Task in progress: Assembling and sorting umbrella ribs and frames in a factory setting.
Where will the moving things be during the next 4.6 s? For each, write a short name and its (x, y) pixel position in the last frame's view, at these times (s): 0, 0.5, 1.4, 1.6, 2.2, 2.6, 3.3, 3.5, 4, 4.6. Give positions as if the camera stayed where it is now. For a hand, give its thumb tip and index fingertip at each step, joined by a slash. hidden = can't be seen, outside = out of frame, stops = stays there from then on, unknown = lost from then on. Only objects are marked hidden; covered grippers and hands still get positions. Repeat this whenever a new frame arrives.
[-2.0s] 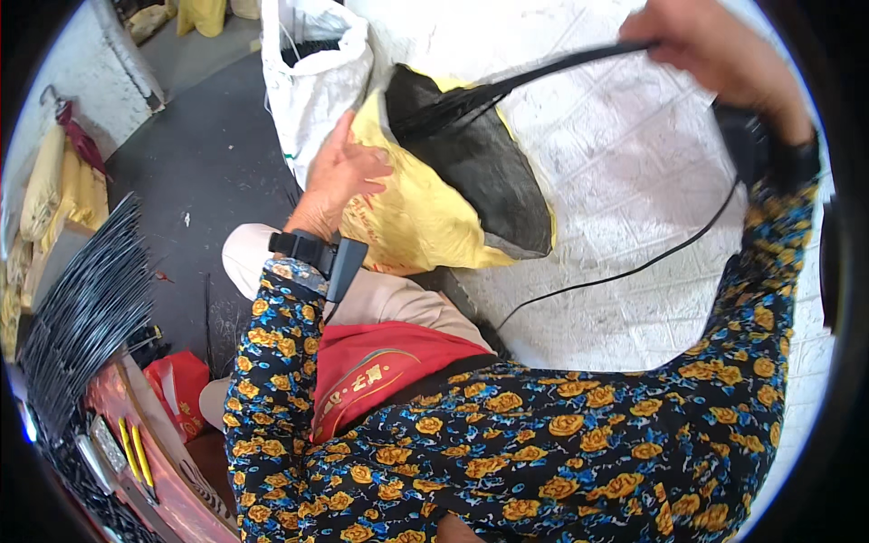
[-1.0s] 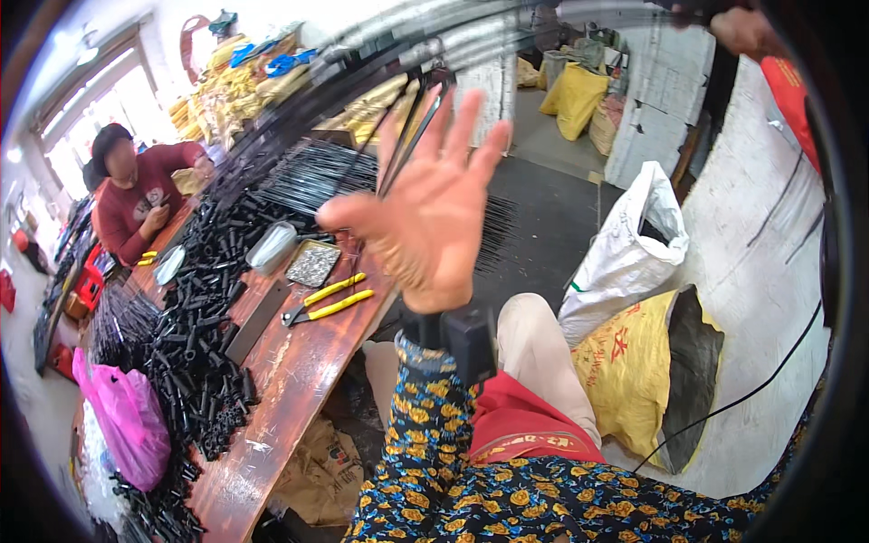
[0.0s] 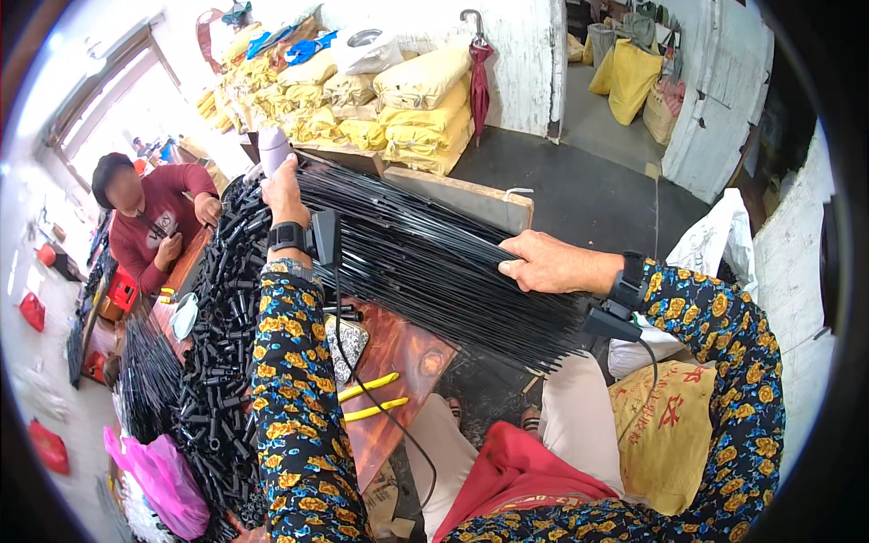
thick bundle of black umbrella ribs: (414, 221) (486, 246) hidden hidden hidden hidden hidden hidden hidden hidden
yellow woven sack with red lettering: (661, 432) (661, 432) (677, 428) (681, 425) (666, 429) (664, 453) (621, 360) (574, 300) (505, 283) (582, 319)
left hand: (294, 151)/(290, 157) (365, 184)/(343, 170) (307, 206)/(309, 188) (330, 270)/(331, 240) (479, 461)/(477, 455) (473, 457)/(474, 450) (461, 468)/(463, 463) (454, 469)/(454, 463) (447, 482)/(445, 477) (449, 483)/(448, 473)
right hand: (500, 271)/(513, 280) (568, 264)/(563, 230) (668, 454)/(676, 439) (654, 438)/(653, 431) (693, 378)/(697, 373) (669, 436)/(670, 428) (659, 331)/(658, 329) (603, 300)/(600, 298) (541, 300)/(534, 285) (610, 315)/(596, 304)

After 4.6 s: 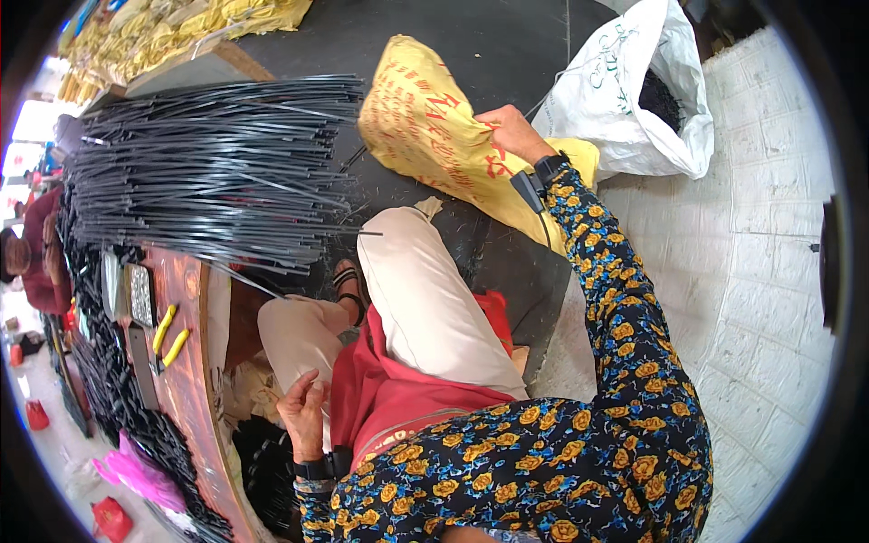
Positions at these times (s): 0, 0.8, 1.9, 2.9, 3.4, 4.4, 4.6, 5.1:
yellow woven sack with red lettering: (464, 143) (365, 189) stops
small bunch of black umbrella ribs: hidden hidden hidden hidden hidden (150, 97) (151, 92) (120, 40)
left hand: (316, 386)/(316, 373) (314, 391)/(314, 379) (424, 330)/(426, 315) (223, 445)/(218, 434) (212, 450)/(205, 443) (208, 448)/(201, 444) (200, 452)/(192, 449) (158, 160)/(142, 141)
right hand: (493, 136)/(470, 122) (424, 192)/(447, 170) (648, 163)/(655, 158) (241, 265)/(249, 249) (222, 122)/(235, 81) (180, 98)/(192, 85) (183, 81)/(194, 71) (150, 128)/(154, 115)

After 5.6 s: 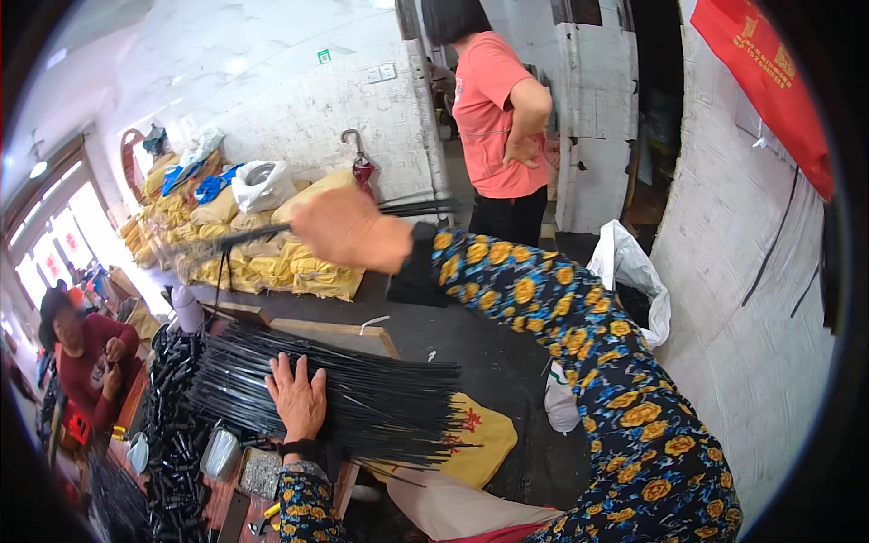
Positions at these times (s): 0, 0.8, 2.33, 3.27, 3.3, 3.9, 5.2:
small bunch of black umbrella ribs: (299, 227) (210, 344) outside outside outside outside outside
left hand: (320, 374)/(301, 359) outside outside outside outside outside outside
right hand: (311, 238)/(317, 232) (202, 363)/(224, 382) outside outside outside outside outside

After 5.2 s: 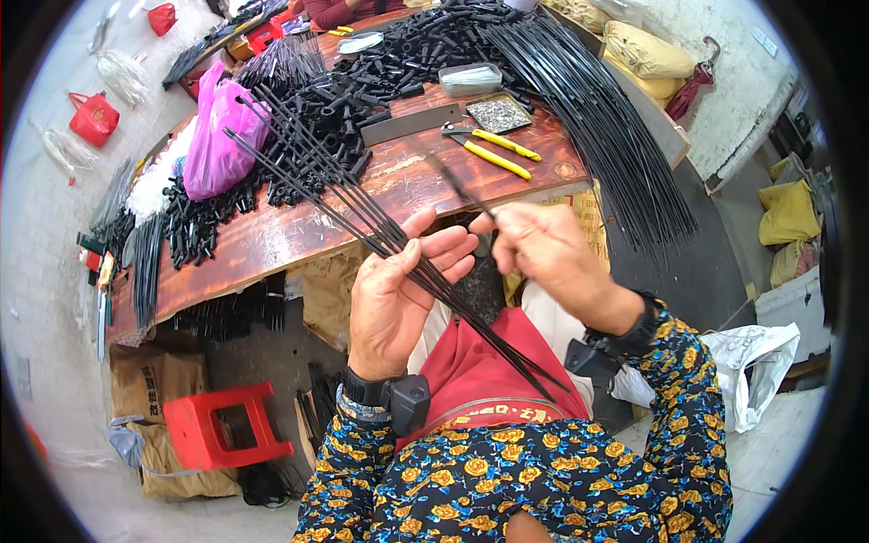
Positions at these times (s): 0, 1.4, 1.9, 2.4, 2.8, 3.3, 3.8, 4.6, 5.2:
small bunch of black umbrella ribs: (401, 251) (424, 241) (410, 182) (402, 129) (391, 56) (426, 198) (426, 213) (434, 178) (479, 144)
left hand: (414, 241)/(431, 213) (436, 239)/(456, 220) (415, 176)/(426, 143) (419, 98)/(442, 101) (391, 1)/(412, 9) (451, 201)/(462, 193) (390, 207)/(381, 182) (429, 83)/(442, 84) (427, 84)/(442, 84)
right hand: (502, 212)/(482, 236) (470, 257)/(474, 259) (467, 278)/(456, 289) (454, 268)/(444, 262) (410, 121)/(417, 131) (458, 278)/(448, 272) (453, 263)/(456, 256) (458, 273)/(465, 274) (458, 143)/(464, 145)

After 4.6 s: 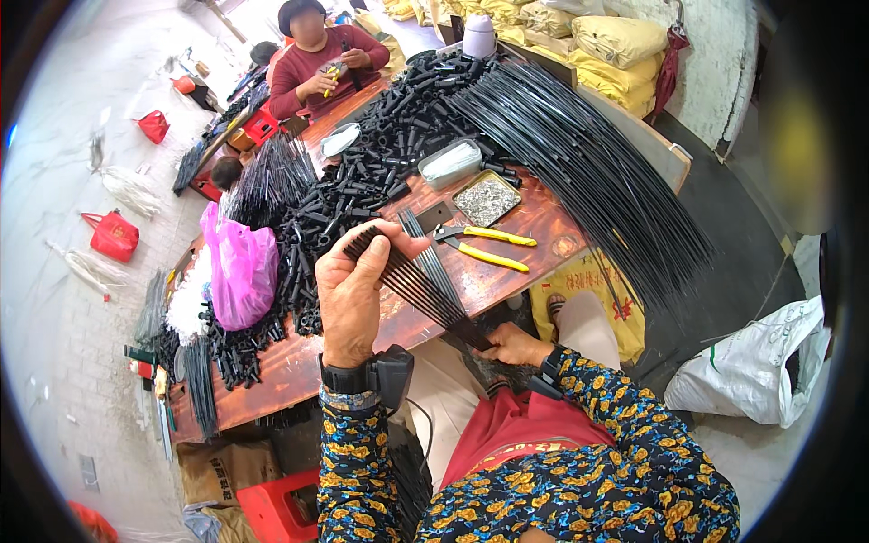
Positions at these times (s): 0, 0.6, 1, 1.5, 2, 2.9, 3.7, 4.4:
small bunch of black umbrella ribs: (428, 292) (440, 297) (422, 299) (425, 278) (429, 276) (409, 246) (420, 291) (413, 304)
thin metal wire: hidden hidden hidden hidden hidden hidden (424, 168) (385, 233)
left hand: (383, 239)/(397, 229) (375, 257)/(392, 243) (400, 300)/(407, 290) (398, 308)/(403, 294) (389, 297)/(393, 286) (400, 282)/(409, 276) (383, 242)/(399, 232) (379, 246)/(395, 230)
right hand: (477, 356)/(486, 351) (443, 251)/(450, 248) (413, 239)/(421, 228) (420, 228)/(418, 211) (398, 221)/(404, 205) (462, 149)/(459, 147) (449, 173)/(438, 173) (458, 237)/(395, 233)

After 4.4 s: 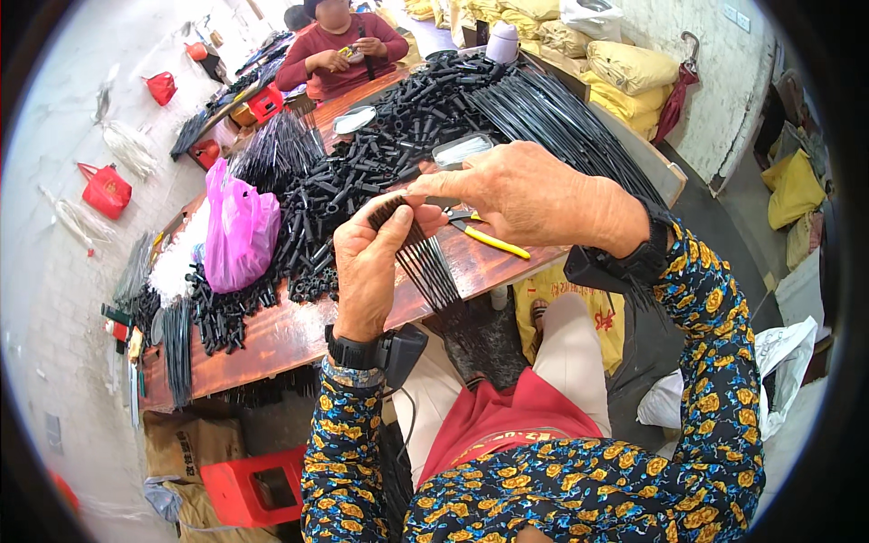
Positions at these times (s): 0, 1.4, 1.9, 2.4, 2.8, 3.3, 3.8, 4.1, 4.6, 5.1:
small bunch of black umbrella ribs: (428, 269) (435, 267) (440, 265) (438, 264) (437, 263) (432, 265) (418, 260) (408, 288) (443, 347) (439, 313)
thin metal wire: (413, 194) (430, 187) (430, 183) (426, 184) (413, 186) (397, 197) (399, 210) (334, 270) (431, 461) (358, 330)
left hand: (402, 207)/(419, 196) (421, 206)/(434, 191) (428, 206)/(441, 194) (430, 206)/(441, 194) (438, 207)/(444, 198) (413, 198)/(428, 195) (390, 228)/(408, 176) (437, 282)/(429, 229) (454, 271)/(431, 226) (458, 273)/(433, 228)
right hand: (481, 208)/(422, 195) (466, 175)/(443, 177) (462, 174)/(444, 176) (462, 178)/(443, 183) (449, 183)/(427, 177) (464, 213)/(452, 186) (418, 310)/(425, 296) (414, 321)/(414, 304) (446, 360)/(439, 345) (462, 140)/(459, 140)

